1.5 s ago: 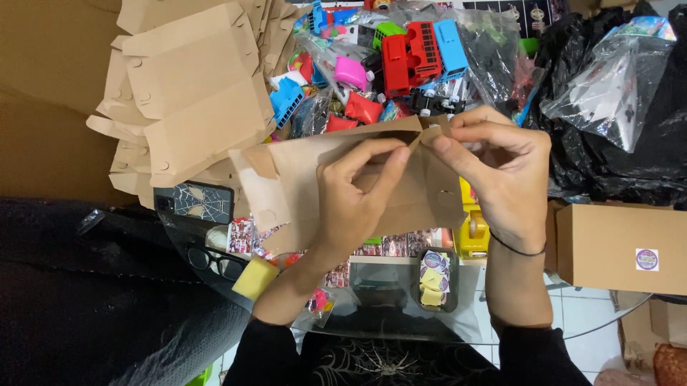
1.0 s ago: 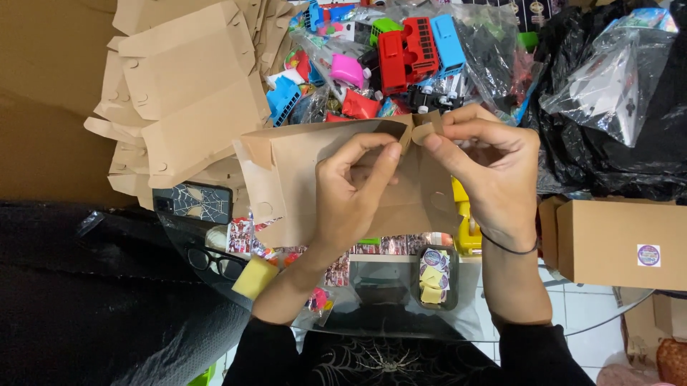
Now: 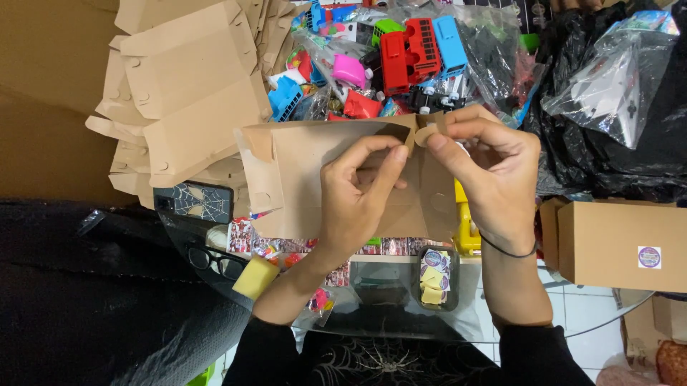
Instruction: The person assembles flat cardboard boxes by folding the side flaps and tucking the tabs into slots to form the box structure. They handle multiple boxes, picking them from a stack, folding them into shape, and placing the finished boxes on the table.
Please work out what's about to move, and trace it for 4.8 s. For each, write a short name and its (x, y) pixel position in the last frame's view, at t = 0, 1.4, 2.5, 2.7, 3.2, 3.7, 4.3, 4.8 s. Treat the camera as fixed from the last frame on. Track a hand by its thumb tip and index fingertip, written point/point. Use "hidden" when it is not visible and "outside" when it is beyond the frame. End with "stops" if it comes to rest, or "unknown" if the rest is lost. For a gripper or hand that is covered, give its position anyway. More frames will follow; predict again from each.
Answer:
brown cardboard box with hinged lid: (349, 180) (344, 177) (358, 184) (361, 187) (361, 191) (343, 195) (343, 194) (359, 193)
left hand: (402, 154)/(405, 147) (412, 158)/(403, 128) (413, 166)/(389, 140) (413, 163)/(406, 144) (412, 161)/(410, 153) (410, 160)/(405, 156) (409, 166)/(405, 160) (398, 163)/(367, 132)
right hand: (431, 138)/(436, 139) (426, 149)/(426, 141) (416, 154)/(426, 120) (416, 155)/(426, 126) (428, 135)/(428, 127) (418, 130)/(420, 142) (424, 134)/(424, 141) (443, 127)/(440, 128)

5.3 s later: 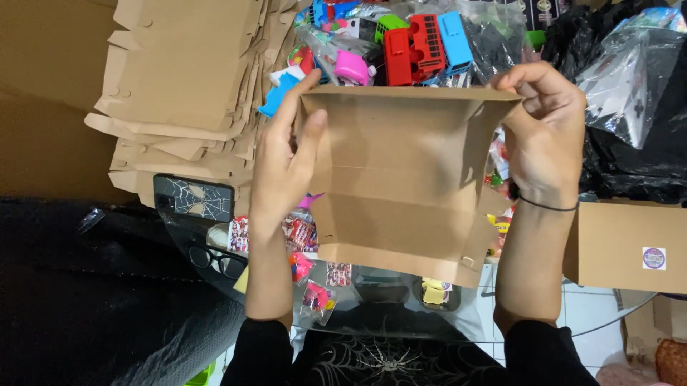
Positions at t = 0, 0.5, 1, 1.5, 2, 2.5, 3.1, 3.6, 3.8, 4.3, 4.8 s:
brown cardboard box with hinged lid: (403, 182) (404, 174) (397, 174) (423, 177) (416, 176) (419, 179) (420, 179) (419, 178) (421, 178) stops
left hand: (317, 112)/(314, 71) (307, 119)/(286, 78) (345, 127)/(328, 87) (392, 157)/(387, 111) (375, 138)/(375, 132) (389, 147)/(388, 144) (392, 149)/(392, 148) (392, 148)/(392, 150) (394, 149)/(393, 151) (410, 165)/(398, 113) (414, 162)/(402, 111)
right hand: (488, 95)/(502, 88) (549, 107)/(556, 97) (404, 151)/(406, 131) (419, 132)/(419, 155) (413, 135)/(409, 140) (410, 147)/(419, 147) (409, 148)/(417, 148) (404, 153)/(416, 150) (403, 150)/(415, 154) (416, 150)/(413, 145) (413, 143)/(415, 145)

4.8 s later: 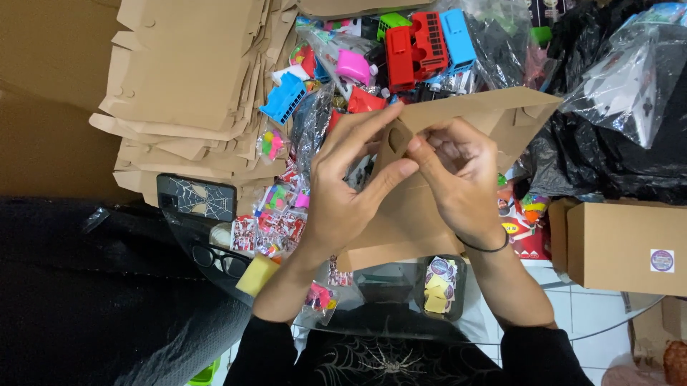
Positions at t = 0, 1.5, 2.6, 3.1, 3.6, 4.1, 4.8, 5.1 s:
brown cardboard box with hinged lid: (424, 177) (406, 183) (415, 187) (401, 185) (379, 172) (393, 161) (385, 159) (383, 157)
left hand: (412, 159)/(399, 108) (380, 137)/(398, 116) (377, 136)/(395, 132) (346, 116)/(362, 116) (296, 91)/(315, 89) (313, 94)/(322, 89) (309, 98)/(303, 80) (304, 102)/(305, 83)
right hand: (411, 140)/(414, 142) (393, 157)/(401, 176) (393, 151)/(391, 159) (429, 109)/(442, 89) (467, 95)/(469, 78) (482, 82)/(475, 76) (477, 77)/(474, 73) (474, 77)/(473, 77)

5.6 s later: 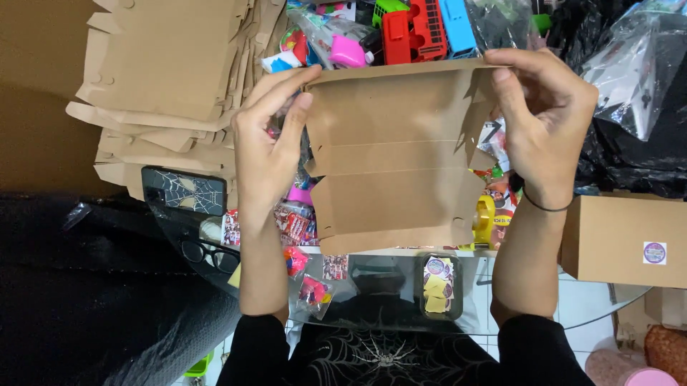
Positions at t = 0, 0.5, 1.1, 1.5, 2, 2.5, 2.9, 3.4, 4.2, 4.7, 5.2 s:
brown cardboard box with hinged lid: (392, 155) (368, 150) (353, 147) (361, 155) (363, 156) (354, 163) (352, 165) (390, 136) (379, 150) stops
left hand: (308, 92)/(319, 69) (269, 81)/(286, 67) (285, 75)/(249, 49) (423, 136)/(399, 124) (409, 124)/(406, 116) (422, 152)/(400, 134) (418, 166)/(410, 153) (425, 143)/(426, 142) (411, 127)/(415, 131) (412, 129)/(411, 128) (415, 131)/(419, 123)
right hand: (500, 65)/(489, 55) (452, 109)/(478, 44) (437, 137)/(435, 143) (429, 128)/(428, 134) (412, 146)/(412, 137) (426, 132)/(412, 126) (410, 119)/(411, 119) (460, 85)/(446, 98) (435, 114)/(430, 113) (436, 115)/(432, 112) (434, 119)/(431, 115)

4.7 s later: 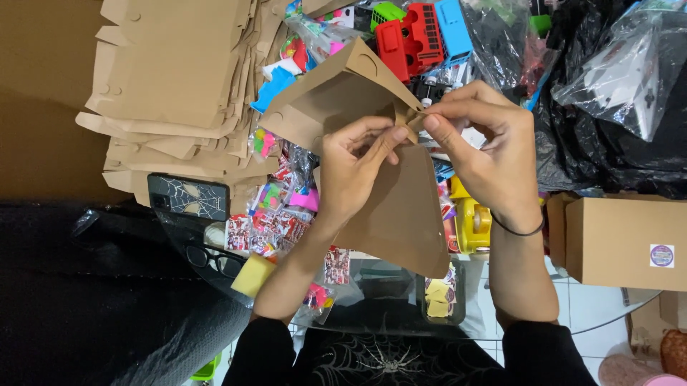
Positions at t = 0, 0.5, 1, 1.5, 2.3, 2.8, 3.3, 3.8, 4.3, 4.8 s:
brown cardboard box with hinged lid: (371, 153) (372, 153) (374, 153) (373, 155) (369, 160) (367, 159) (366, 162) (360, 163) (356, 167) (360, 174)
left hand: (404, 131)/(403, 130) (407, 133)/(411, 125) (410, 137)/(415, 122) (410, 138)/(412, 127) (400, 132)/(408, 134) (405, 135)/(415, 143) (402, 134)/(406, 134) (402, 137)/(406, 136) (400, 140)/(403, 162) (355, 117)/(358, 139)
right hand: (426, 117)/(423, 114) (424, 121)/(422, 117) (419, 122)/(418, 119) (418, 136)/(413, 126) (407, 146)/(420, 98) (410, 146)/(421, 93) (412, 130)/(408, 105) (412, 129)/(413, 110) (410, 133)/(407, 110) (410, 139)/(408, 114)

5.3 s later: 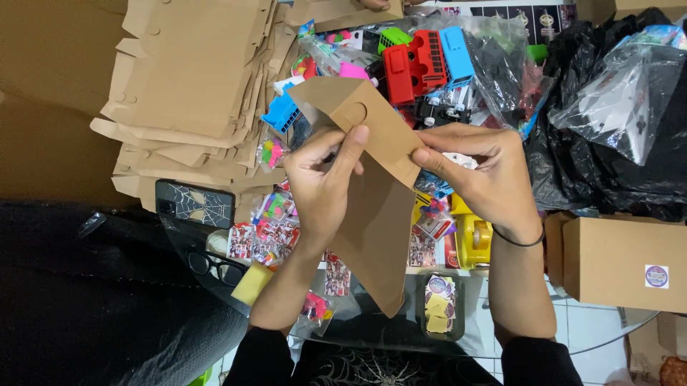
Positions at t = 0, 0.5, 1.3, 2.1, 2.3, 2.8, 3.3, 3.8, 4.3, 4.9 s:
brown cardboard box with hinged lid: (367, 184) (365, 185) (332, 149) (374, 194) (372, 182) (377, 131) (375, 131) (382, 127) stops
left hand: (364, 131)/(363, 155) (356, 132)/(360, 144) (255, 138)/(256, 113) (251, 176)/(280, 126) (379, 243)/(380, 202) (421, 215)/(415, 192) (407, 206)/(406, 211) (416, 204)/(418, 199) (433, 209)/(433, 195) (435, 200)/(436, 187)
right hand: (415, 156)/(412, 132) (412, 158)/(410, 136) (426, 292)/(417, 138) (474, 187)/(496, 147) (450, 114)/(467, 156) unknown

